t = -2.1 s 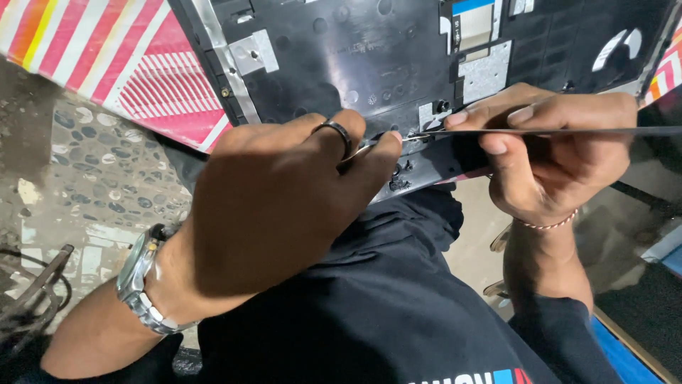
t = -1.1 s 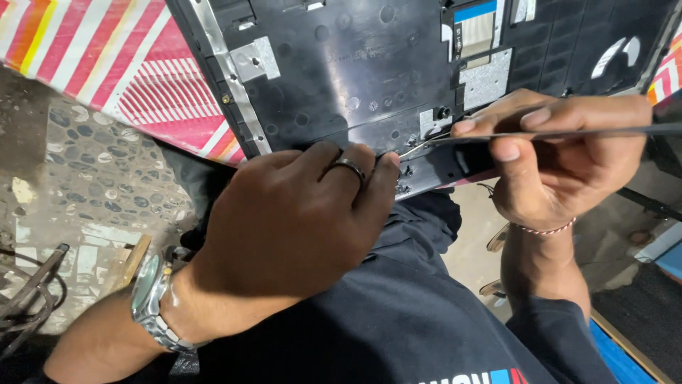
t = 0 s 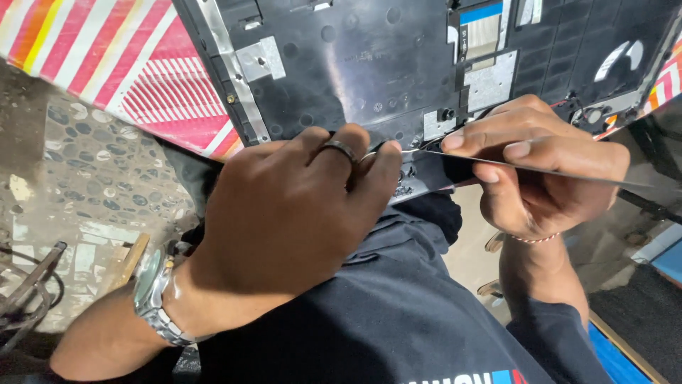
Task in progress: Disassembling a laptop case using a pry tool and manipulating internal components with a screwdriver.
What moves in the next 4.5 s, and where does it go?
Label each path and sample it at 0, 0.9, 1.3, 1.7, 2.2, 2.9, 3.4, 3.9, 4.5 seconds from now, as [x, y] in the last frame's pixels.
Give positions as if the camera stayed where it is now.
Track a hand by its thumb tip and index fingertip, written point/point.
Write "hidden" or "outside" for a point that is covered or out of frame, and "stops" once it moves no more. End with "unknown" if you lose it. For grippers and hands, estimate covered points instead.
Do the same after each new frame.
black laptop top case: [421, 59] [425, 59] [439, 49] [437, 45] [436, 46] [440, 40] [449, 35] [455, 32] [456, 26]
silver table knife: [554, 173] [558, 175] [547, 198] [559, 193] [561, 177] [587, 176] [603, 186] [620, 142] [616, 149]
left hand: [375, 153]/[386, 147] [353, 155]/[359, 174] [374, 166]/[366, 160] [377, 161]/[369, 166] [362, 167]/[380, 160] [365, 153]/[371, 167] [389, 160]/[355, 182] [356, 154]/[364, 193] [368, 160]/[380, 176]
right hand: [486, 161]/[522, 155] [491, 158]/[530, 158] [476, 173]/[501, 172] [471, 168]/[499, 167] [467, 161]/[489, 161] [483, 158]/[519, 152] [467, 163]/[461, 163] [460, 152]/[476, 148] [471, 157]/[504, 146]

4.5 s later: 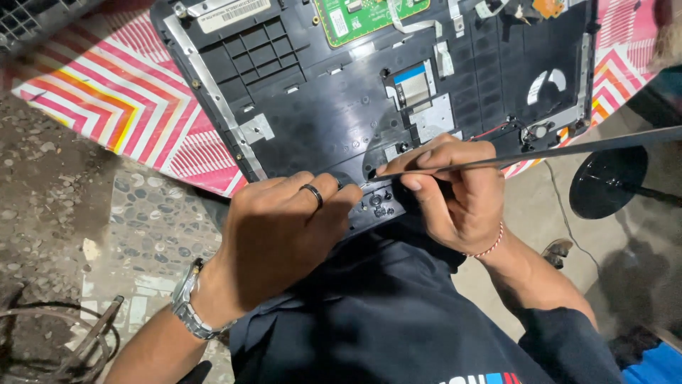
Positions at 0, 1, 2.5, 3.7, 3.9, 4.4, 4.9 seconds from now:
black laptop top case: [378, 91] [377, 91] [376, 93] [375, 98] [375, 99] [372, 100] [369, 101]
silver table knife: [511, 158] [514, 179] [472, 188] [466, 203] [464, 201] [455, 203] [453, 201]
small speaker with thin wire: [364, 186] [356, 188] [338, 195] [334, 202] [330, 199] stops
left hand: [336, 188]/[344, 198] [338, 199]/[331, 205] [329, 204]/[318, 208] [325, 204]/[283, 229] [314, 193]/[301, 212] [317, 195]/[288, 221] [316, 197]/[286, 224]
right hand: [411, 177]/[433, 166] [434, 179]/[456, 172] [397, 186]/[416, 181] [383, 198]/[396, 198] [379, 191]/[397, 199] [378, 193]/[396, 199] [373, 190]/[393, 198]

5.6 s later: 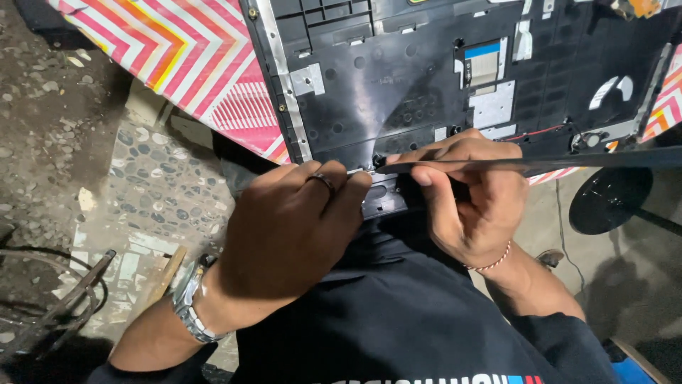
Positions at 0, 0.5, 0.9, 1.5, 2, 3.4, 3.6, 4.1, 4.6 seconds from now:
black laptop top case: [450, 66] [453, 63] [455, 60] [455, 60] [457, 60] [461, 71] [467, 68] [468, 63] [462, 60]
silver table knife: [522, 163] [521, 153] [526, 152] [529, 163] [539, 172] [552, 171] [557, 171] [559, 164] [538, 166]
small speaker with thin wire: [371, 173] [372, 172] [374, 170] [372, 171] [359, 178] [349, 191] [347, 186] stops
left hand: [357, 181]/[357, 184] [364, 191]/[369, 179] [365, 183]/[366, 185] [362, 183]/[365, 178] [334, 188]/[340, 178] [336, 218]/[340, 212] [345, 216]/[343, 203] [354, 218]/[344, 212] [337, 204]/[329, 186]
right hand: [423, 158]/[414, 170] [421, 166]/[422, 159] [431, 161]/[451, 155] [428, 157]/[435, 172] [466, 166]/[496, 168] [491, 172]/[518, 165] [492, 173]/[519, 165] [484, 172]/[506, 162] [477, 170]/[505, 161]

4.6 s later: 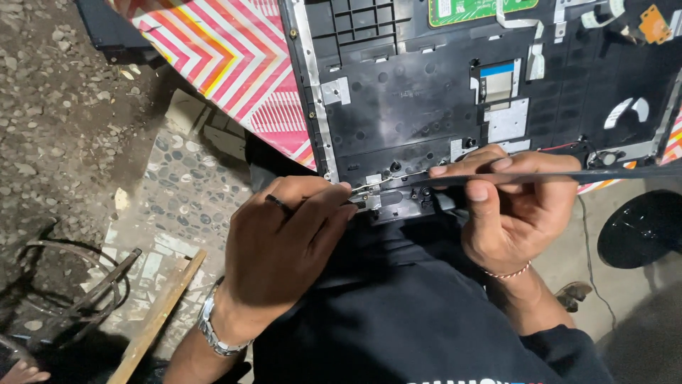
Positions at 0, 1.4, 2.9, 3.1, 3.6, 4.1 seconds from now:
black laptop top case: [469, 81] [469, 80] [471, 79] [471, 79] [472, 80] [494, 95]
silver table knife: [538, 177] [536, 176] [543, 176] [543, 177] [520, 178] outside
small speaker with thin wire: [360, 188] [372, 171] [361, 161] [358, 173] [347, 185] [359, 193]
left hand: [351, 206]/[345, 189] [373, 203]/[361, 176] [337, 169]/[345, 163] [337, 169]/[343, 161] [348, 200]/[333, 185] [277, 147]/[244, 127]
right hand: [481, 180]/[508, 173] [482, 178]/[510, 171] [487, 178]/[516, 172] [488, 177]/[516, 170] [456, 185]/[480, 176] outside

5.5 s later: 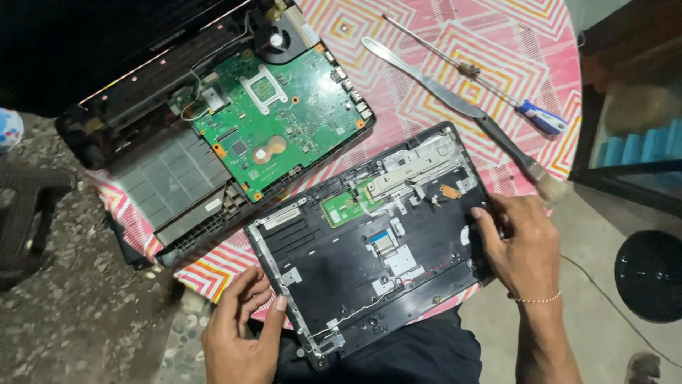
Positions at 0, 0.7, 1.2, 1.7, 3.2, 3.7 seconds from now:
black laptop top case: [373, 245] [373, 220] [377, 232] [383, 233] [389, 243] [441, 249]
long blue-handled screwdriver: [476, 77] [476, 77] [546, 102] hidden [506, 311] [679, 325]
small speaker with thin wire: [302, 351] [302, 351] [302, 351] [318, 329] [448, 187] [448, 187]
left hand: [282, 300]/[254, 268] [278, 271]/[251, 251] [290, 291]/[265, 273] [320, 356]/[310, 334] [474, 147]/[456, 156] [488, 130]/[472, 123]
right hand: [479, 209]/[492, 198] [473, 171]/[485, 165] [529, 92]/[531, 93] [547, 197]/[544, 204] [437, 325]/[466, 342] [540, 305]/[566, 330]

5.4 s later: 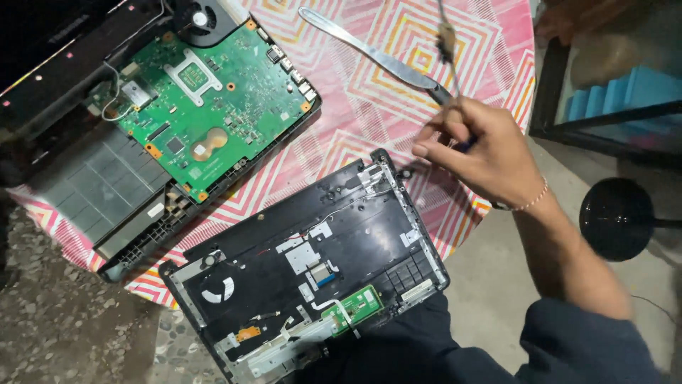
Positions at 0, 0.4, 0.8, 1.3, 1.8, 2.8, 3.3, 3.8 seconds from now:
black laptop top case: [309, 277] [309, 277] [309, 277] [304, 265] [300, 269] [296, 264] [294, 262] [296, 256]
long blue-handled screwdriver: [448, 53] [465, 92] [426, 97] [422, 78] [406, 71] [422, 69] [435, 73] [424, 67]
small speaker with thin wire: [406, 173] [406, 173] [403, 160] [400, 162] [379, 162] stops
right hand: [417, 148]/[471, 141] [422, 160]/[463, 172] [407, 160]/[426, 160] [408, 158]/[445, 143] [381, 149]/[416, 143] [383, 153]/[424, 144] [383, 152]/[424, 148] [380, 148]/[417, 143]

